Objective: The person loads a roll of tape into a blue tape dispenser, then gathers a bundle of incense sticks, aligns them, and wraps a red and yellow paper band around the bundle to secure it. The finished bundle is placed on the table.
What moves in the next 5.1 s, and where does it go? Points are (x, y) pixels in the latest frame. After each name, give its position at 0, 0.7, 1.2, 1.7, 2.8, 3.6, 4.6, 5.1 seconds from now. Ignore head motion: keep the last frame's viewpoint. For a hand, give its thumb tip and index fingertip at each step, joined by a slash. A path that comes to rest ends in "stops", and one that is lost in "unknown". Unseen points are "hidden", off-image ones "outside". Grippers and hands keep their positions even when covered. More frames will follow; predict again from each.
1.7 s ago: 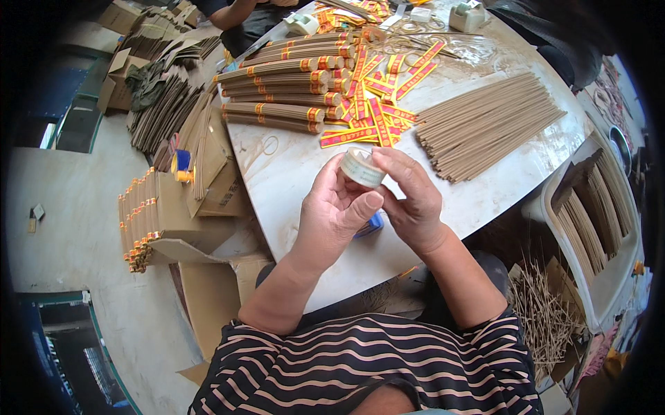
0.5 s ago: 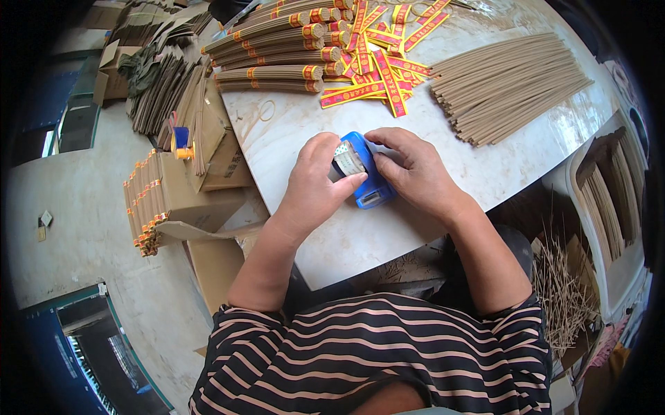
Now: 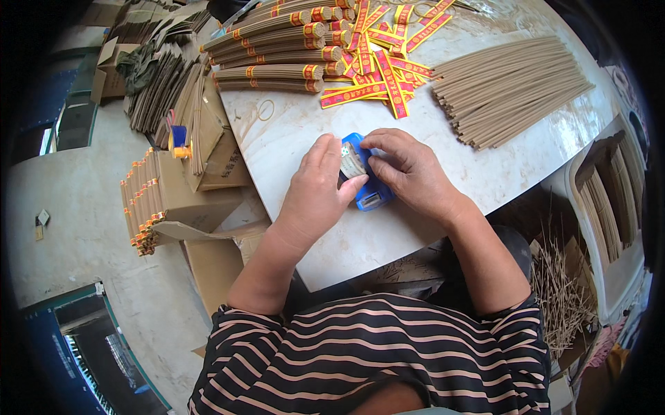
roll of clear tape: (351, 161) (351, 161) (353, 160) (362, 158) (366, 159) (360, 162) (365, 160) (370, 159)
left hand: (359, 179)/(338, 139) (360, 179)/(346, 141) (365, 181)/(341, 135) (361, 165)/(354, 134) (358, 164)/(356, 137) (349, 164)/(351, 138) (391, 206)/(360, 140) (398, 197)/(359, 138)
right hand: (376, 163)/(367, 146) (365, 160)/(365, 146) (362, 165)/(366, 145) (366, 169)/(371, 139) (368, 172)/(375, 132) (371, 179)/(371, 132) (373, 162)/(381, 171) (392, 178)/(398, 185)

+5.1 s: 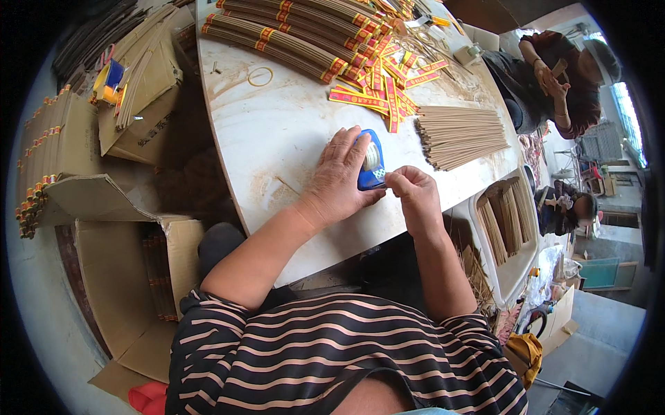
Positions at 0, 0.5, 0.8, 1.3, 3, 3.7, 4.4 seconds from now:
green-dotted piece of tape: (379, 174) (382, 183) (383, 184) (388, 193) hidden (413, 220) (412, 214)
left hand: (378, 193)/(368, 136) (371, 197)/(382, 143) (370, 196)/(378, 139) (370, 194)/(384, 148) (380, 190)/(382, 133) (365, 187)/(353, 127) (341, 188)/(322, 134)
right hand: (386, 175)/(387, 182) (401, 195)/(399, 203) (381, 183)/(380, 202) (391, 189)/(388, 202) (393, 237)/(402, 245) (418, 224)/(411, 230) (413, 219)/(417, 225)

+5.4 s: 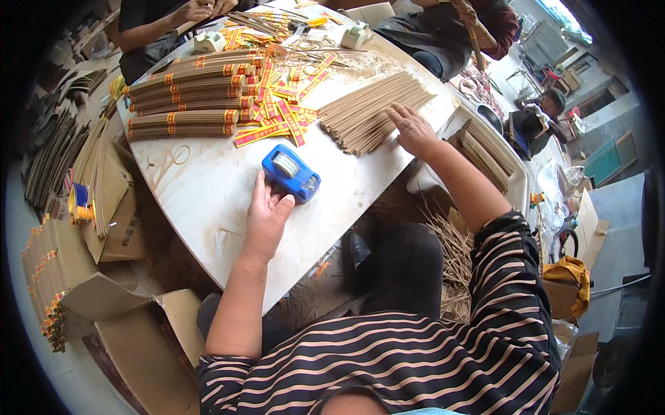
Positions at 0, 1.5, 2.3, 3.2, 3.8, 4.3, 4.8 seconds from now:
bundle of bare incense sticks: (374, 112) (380, 97) (314, 91) (221, 177) (204, 178) (214, 244) (222, 249)
left hand: (292, 195)/(263, 173) (268, 186)/(250, 167) (267, 244)/(208, 154) (252, 186)/(214, 134) (216, 169)/(195, 134) (185, 201)/(185, 189) (202, 220)/(198, 188)
right hand: (400, 134)/(387, 107) (386, 101)/(384, 92) (266, 152)/(261, 146) (232, 233)/(224, 214) (231, 233)/(226, 220) (254, 288)/(255, 273) (264, 288)/(257, 272)

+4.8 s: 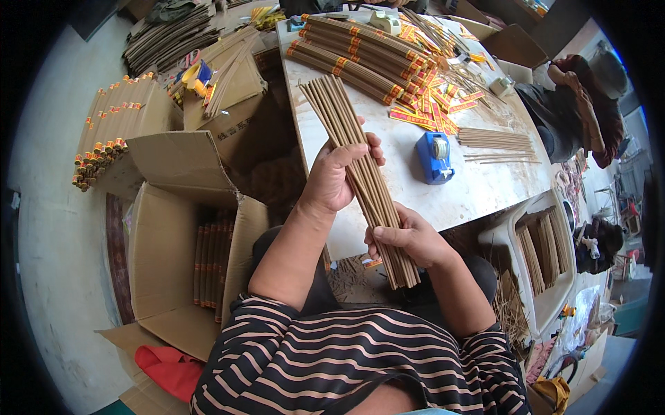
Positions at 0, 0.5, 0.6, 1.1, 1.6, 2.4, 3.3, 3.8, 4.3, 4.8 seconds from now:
bundle of bare incense sticks: (364, 178) (366, 186) (367, 185) (365, 189) (370, 187) (368, 185) (363, 183) (371, 158) (410, 134) (395, 119)
left hand: (360, 147)/(364, 123) (341, 157)/(375, 126) (342, 156)/(377, 125) (339, 160)/(373, 122) (362, 162)/(372, 125) (364, 142)/(375, 133) (371, 140)/(367, 148) (396, 132)/(382, 138) (446, 156)/(439, 145) (435, 130)/(423, 130)
right hand: (374, 231)/(370, 217) (393, 210)/(369, 209) (394, 209)/(370, 209) (391, 227)/(370, 206) (388, 217)/(371, 209) (376, 227)/(365, 210) (367, 234)/(373, 234) (362, 220)/(368, 208) (375, 179)/(374, 154) (372, 176)/(374, 157)

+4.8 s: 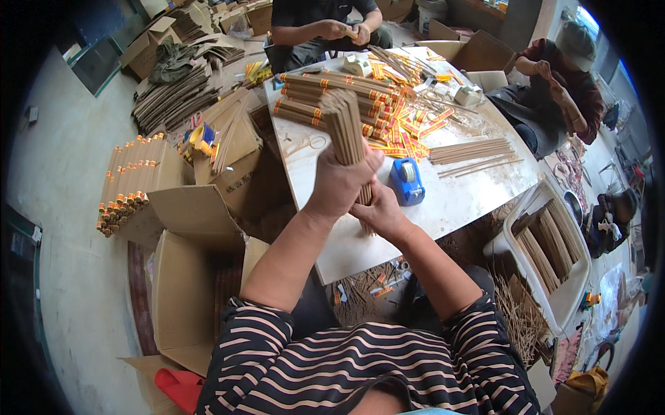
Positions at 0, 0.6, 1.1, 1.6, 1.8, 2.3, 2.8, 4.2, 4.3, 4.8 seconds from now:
bundle of bare incense sticks: (351, 156) (339, 210) (339, 213) (342, 214) (343, 211) (342, 209) (330, 201) (325, 202) (325, 204) (326, 215)
left hand: (377, 157)/(367, 160) (335, 161)/(330, 169) (329, 166)/(327, 175) (333, 168)/(332, 180) (333, 165)/(334, 179) (335, 169)/(335, 184) (321, 167)/(324, 180) (317, 167)/(314, 179) (318, 166)/(313, 177) (310, 169)/(311, 184)
right hand: (346, 205)/(347, 190) (341, 247)/(347, 241) (345, 251)/(349, 247) (348, 249)/(351, 245) (349, 249)/(352, 245) (349, 246)/(357, 242) (350, 230)/(363, 225) (335, 237)/(351, 222) (333, 244)/(344, 238) (336, 258)/(341, 253)

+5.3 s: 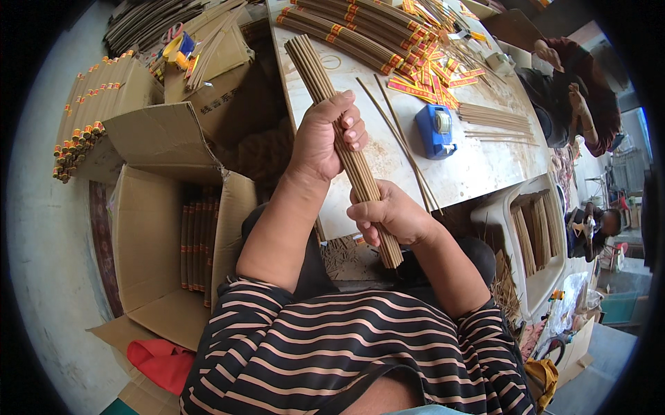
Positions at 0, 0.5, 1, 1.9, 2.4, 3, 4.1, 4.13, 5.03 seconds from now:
bundle of bare incense sticks: (349, 153) (350, 151) (347, 147) (351, 147) (350, 147) (335, 127) (315, 127) (313, 126) (326, 133)
a few thin incense sticks: hidden hidden hidden hidden hidden hidden (369, 150) (370, 151) (374, 135)
left hand: (347, 91)/(340, 111) (348, 89)/(344, 109) (350, 89)/(345, 111) (355, 92)/(352, 111) (353, 93)/(349, 114) (349, 90)/(348, 115) (303, 75)/(309, 91) (299, 74)/(304, 92) (318, 81)/(312, 102)
right hand: (349, 212)/(359, 208) (353, 205)/(362, 202) (351, 202)/(359, 199) (355, 211)/(360, 206) (355, 205)/(361, 199) (361, 181)/(379, 170) (395, 196)/(406, 191) (401, 199)/(412, 194) (346, 187)/(361, 172)

